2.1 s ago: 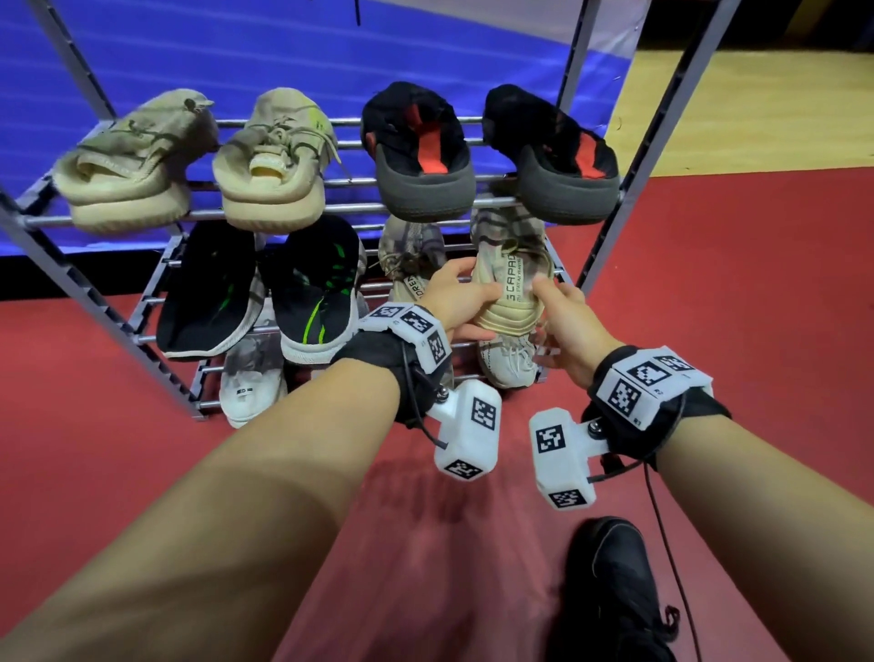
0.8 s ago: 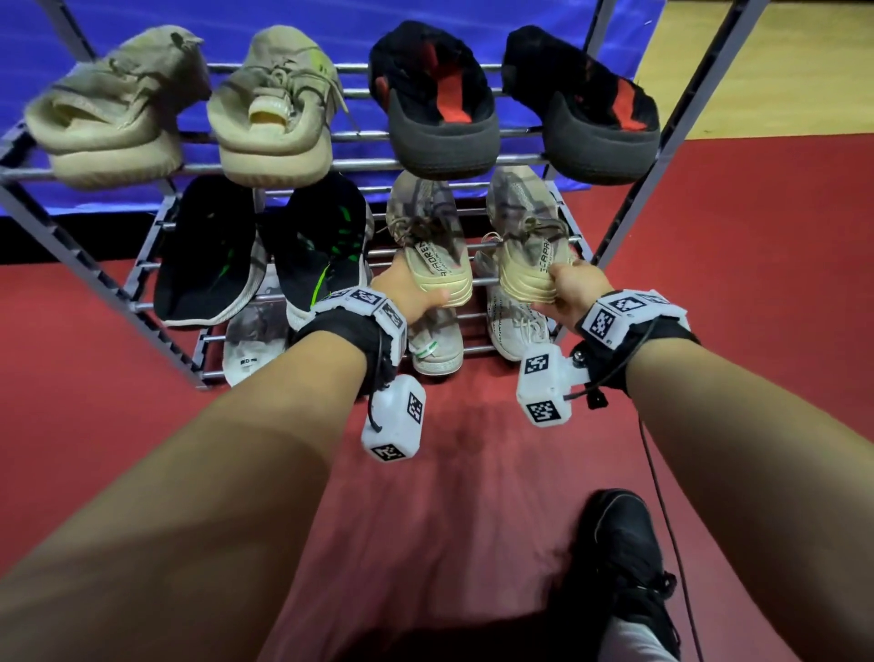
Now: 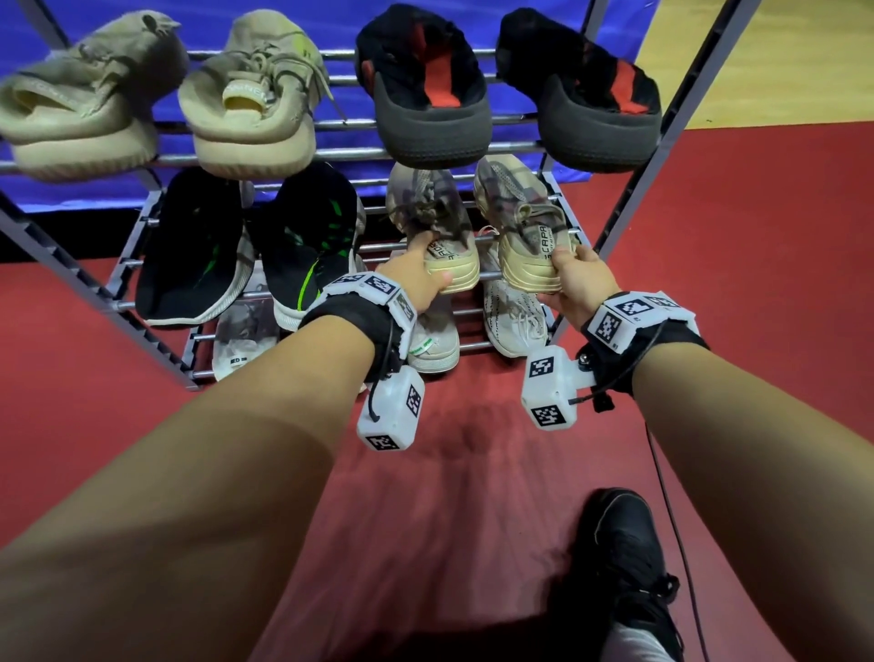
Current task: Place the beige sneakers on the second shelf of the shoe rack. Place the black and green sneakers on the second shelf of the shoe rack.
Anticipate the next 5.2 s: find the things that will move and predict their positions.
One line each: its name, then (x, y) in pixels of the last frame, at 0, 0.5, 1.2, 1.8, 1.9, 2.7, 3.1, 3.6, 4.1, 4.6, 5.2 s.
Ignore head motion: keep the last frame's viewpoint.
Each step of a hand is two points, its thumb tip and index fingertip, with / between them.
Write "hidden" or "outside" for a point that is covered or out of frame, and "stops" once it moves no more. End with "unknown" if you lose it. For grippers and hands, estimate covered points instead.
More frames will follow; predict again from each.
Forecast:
beige chunky sneaker: (433, 227) (429, 225) (409, 226) stops
black and green sneaker: (195, 248) (195, 248) (187, 237) (190, 248) (192, 244) (115, 312) (88, 320) (42, 340) (157, 337) (280, 254) (231, 252)
black and green sneaker: (310, 243) (310, 243) (297, 253) (297, 253) (297, 251) (279, 255) (271, 258) (261, 220) stops
left hand: (448, 276)/(430, 236) (433, 258)/(425, 229) (213, 265)/(131, 251) (200, 298)/(149, 272) (185, 293)/(152, 270) outside/(28, 329) outside outside outside (99, 259)/(141, 287) (233, 253)/(245, 282)
right hand: (552, 250)/(573, 248) (557, 246)/(574, 237) (316, 265)/(357, 256) (317, 272)/(360, 252) (317, 271)/(360, 251) (296, 229)/(338, 221) (259, 214)/(303, 212) (171, 212)/(228, 215) (255, 246)/(247, 266) (361, 217)/(356, 235) (270, 240)/(287, 254)

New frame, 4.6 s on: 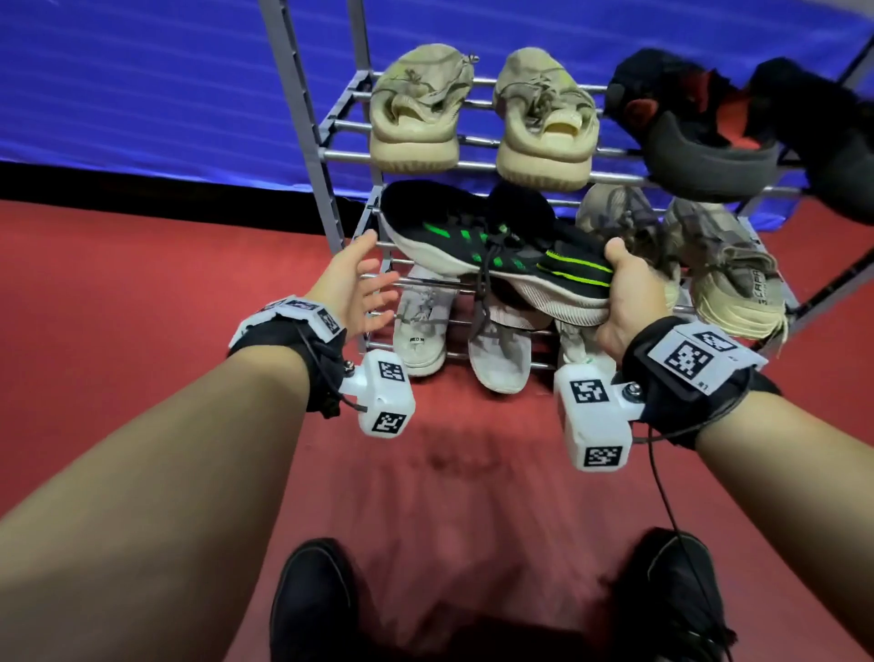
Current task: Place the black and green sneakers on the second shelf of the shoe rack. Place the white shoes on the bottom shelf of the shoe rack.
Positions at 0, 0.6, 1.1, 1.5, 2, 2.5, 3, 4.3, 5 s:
black and green sneaker: (497, 254) (465, 246) (437, 242) (410, 254) (412, 239) (424, 235) stops
black and green sneaker: (522, 212) (522, 212) (522, 212) (518, 257) (517, 256) (516, 249) stops
white shoe with black lettering: (500, 347) (500, 347) (500, 347) (500, 347) (500, 347) (500, 347) (500, 347) (500, 347) (518, 342)
left hand: (378, 235)/(389, 262) (491, 247)/(490, 273) (448, 259)/(445, 265) (412, 269)/(398, 269) (403, 272)/(407, 280) (419, 257)/(418, 256) (414, 262)/(413, 260) (412, 330)/(391, 342) (414, 360)/(401, 352)
right hand: (597, 233)/(577, 249) (515, 241)/(504, 255) (490, 259)/(488, 270) (517, 282)/(540, 276) (519, 300)/(539, 291) (529, 302)/(529, 277) (536, 295)/(530, 277) (514, 362)/(525, 362) (540, 384)/(537, 357)

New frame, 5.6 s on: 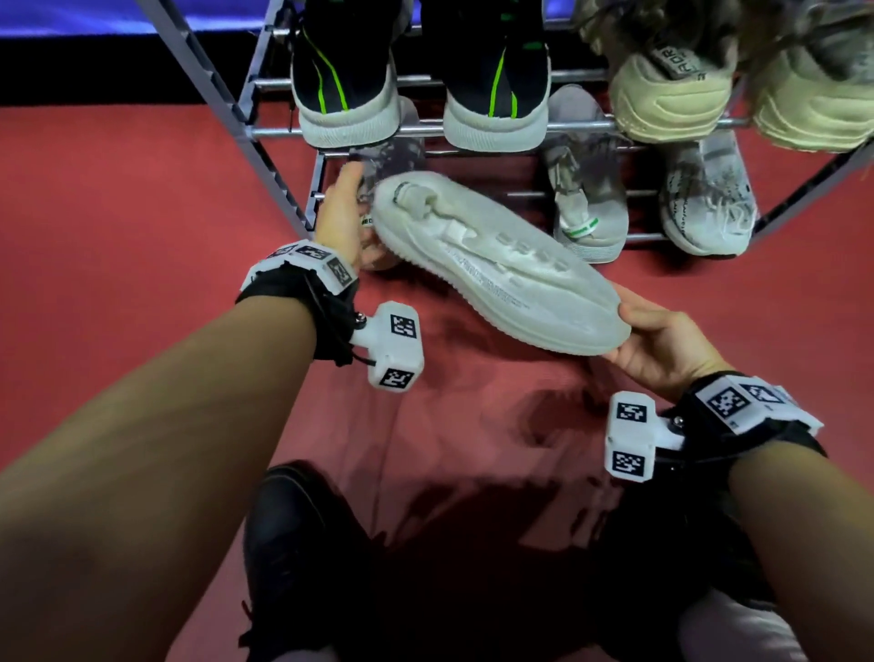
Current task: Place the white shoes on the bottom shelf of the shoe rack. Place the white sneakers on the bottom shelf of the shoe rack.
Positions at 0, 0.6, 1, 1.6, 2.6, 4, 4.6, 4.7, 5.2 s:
white shoe with black lettering: (389, 161) (389, 161) (389, 161) (389, 161) (367, 200) (377, 194) (384, 188) stops
white shoe with black lettering: (498, 265) (472, 272) (469, 253) (480, 223) (461, 195) (466, 194) (493, 193) stops
white sneaker with green heel stripe: (584, 177) (584, 177) (584, 177) (584, 177) (584, 177) (584, 177) (584, 177) (584, 177) (608, 187)
left hand: (364, 165)/(389, 179) (398, 231)/(393, 224) (359, 249)/(402, 260) (444, 235)/(429, 228) (381, 249)/(352, 242) (368, 240)/(380, 257) (529, 246)/(528, 255) (536, 237)/(534, 247) (587, 220)/(553, 214)
right hand: (621, 314)/(582, 278) (576, 254)/(542, 256) (556, 212)/(549, 196) (476, 243)/(476, 260) (464, 234)/(494, 221) (477, 237)/(495, 238) (674, 220)/(688, 209) (709, 226)/(752, 223) (712, 236)/(736, 230)

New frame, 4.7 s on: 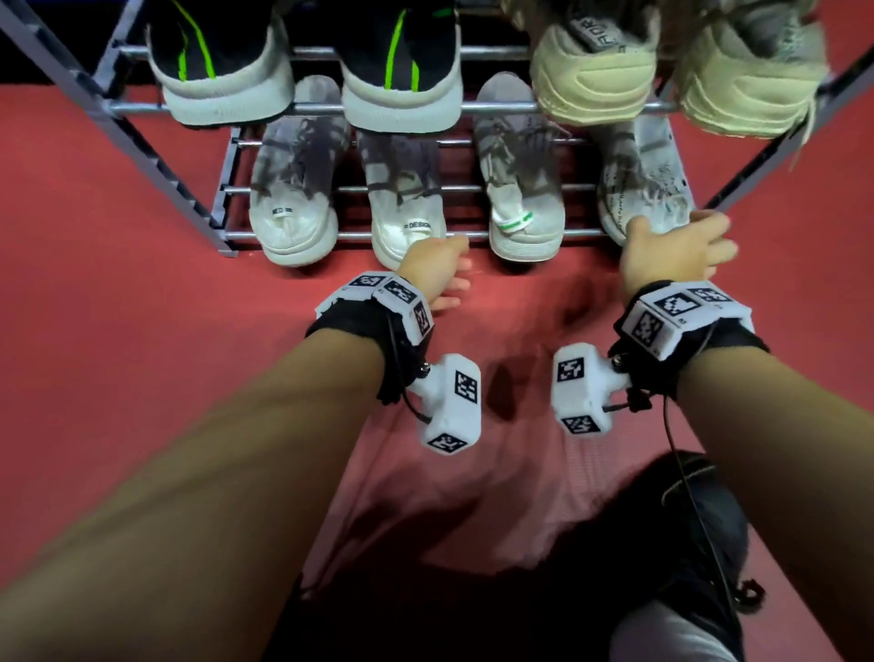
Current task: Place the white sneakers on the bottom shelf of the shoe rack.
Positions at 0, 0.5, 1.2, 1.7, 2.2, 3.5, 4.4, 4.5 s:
white sneaker with green heel stripe: (518, 172) (536, 179) (556, 177) (556, 177) (556, 177) (556, 177) (520, 177) (528, 185)
white sneaker with green heel stripe: (643, 175) (645, 169) (661, 199) (630, 228) (551, 264) (526, 266) (436, 240) (438, 241)
left hand: (465, 235)/(467, 246) (520, 216)/(488, 210) (478, 165)/(474, 177) (454, 136)/(470, 171) (392, 170)/(444, 222) (481, 308)/(486, 304) (411, 274)/(421, 273) (411, 272)/(423, 273)
right hand: (643, 220)/(686, 218) (648, 232)/(673, 225) (702, 288)/(720, 249) (739, 314)/(733, 266) (703, 273)/(679, 242) (510, 344)/(521, 274) (529, 237)/(538, 237) (544, 251)/(546, 242)

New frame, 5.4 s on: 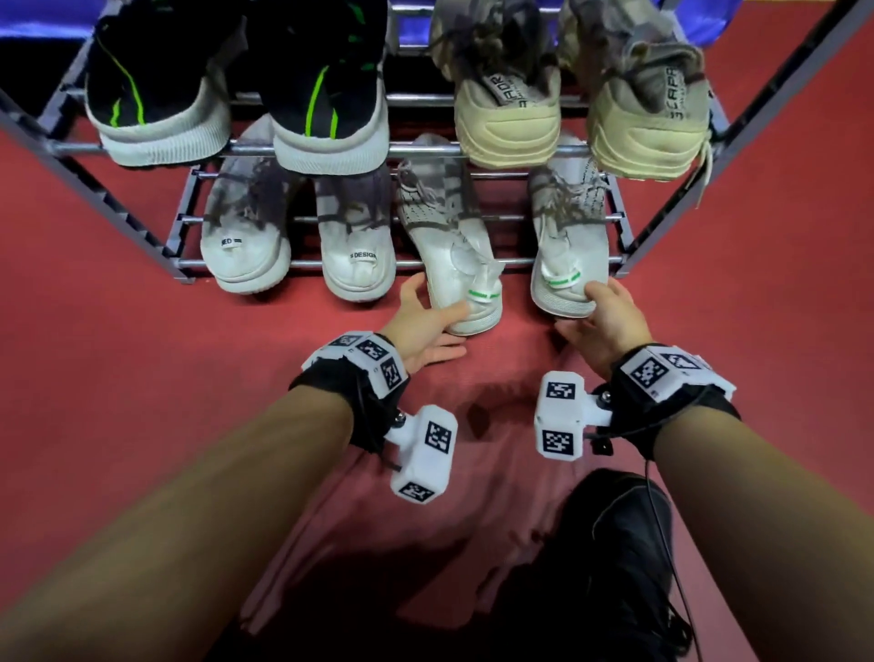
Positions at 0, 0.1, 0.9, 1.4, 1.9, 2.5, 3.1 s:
white shoe with black lettering: (355, 225) (355, 225) (355, 225) (355, 225) (355, 225) (316, 220) (311, 221)
white sneaker with green heel stripe: (569, 232) (570, 232) (576, 215) (574, 215) (572, 216) (555, 224) (555, 224)
white sneaker with green heel stripe: (449, 238) (451, 238) (476, 211) stops
left hand: (468, 301)/(432, 278) (464, 314)/(433, 274) (465, 271)/(444, 228) (469, 263)/(443, 226) (453, 287)/(455, 272) (275, 270)/(198, 245) (257, 273)/(224, 243)
right hand: (579, 292)/(580, 273) (580, 291)/(584, 268) (595, 273)/(586, 255) (598, 259)/(585, 256) (587, 266)/(606, 256) (334, 288)/(372, 264) (342, 276)/(375, 264)

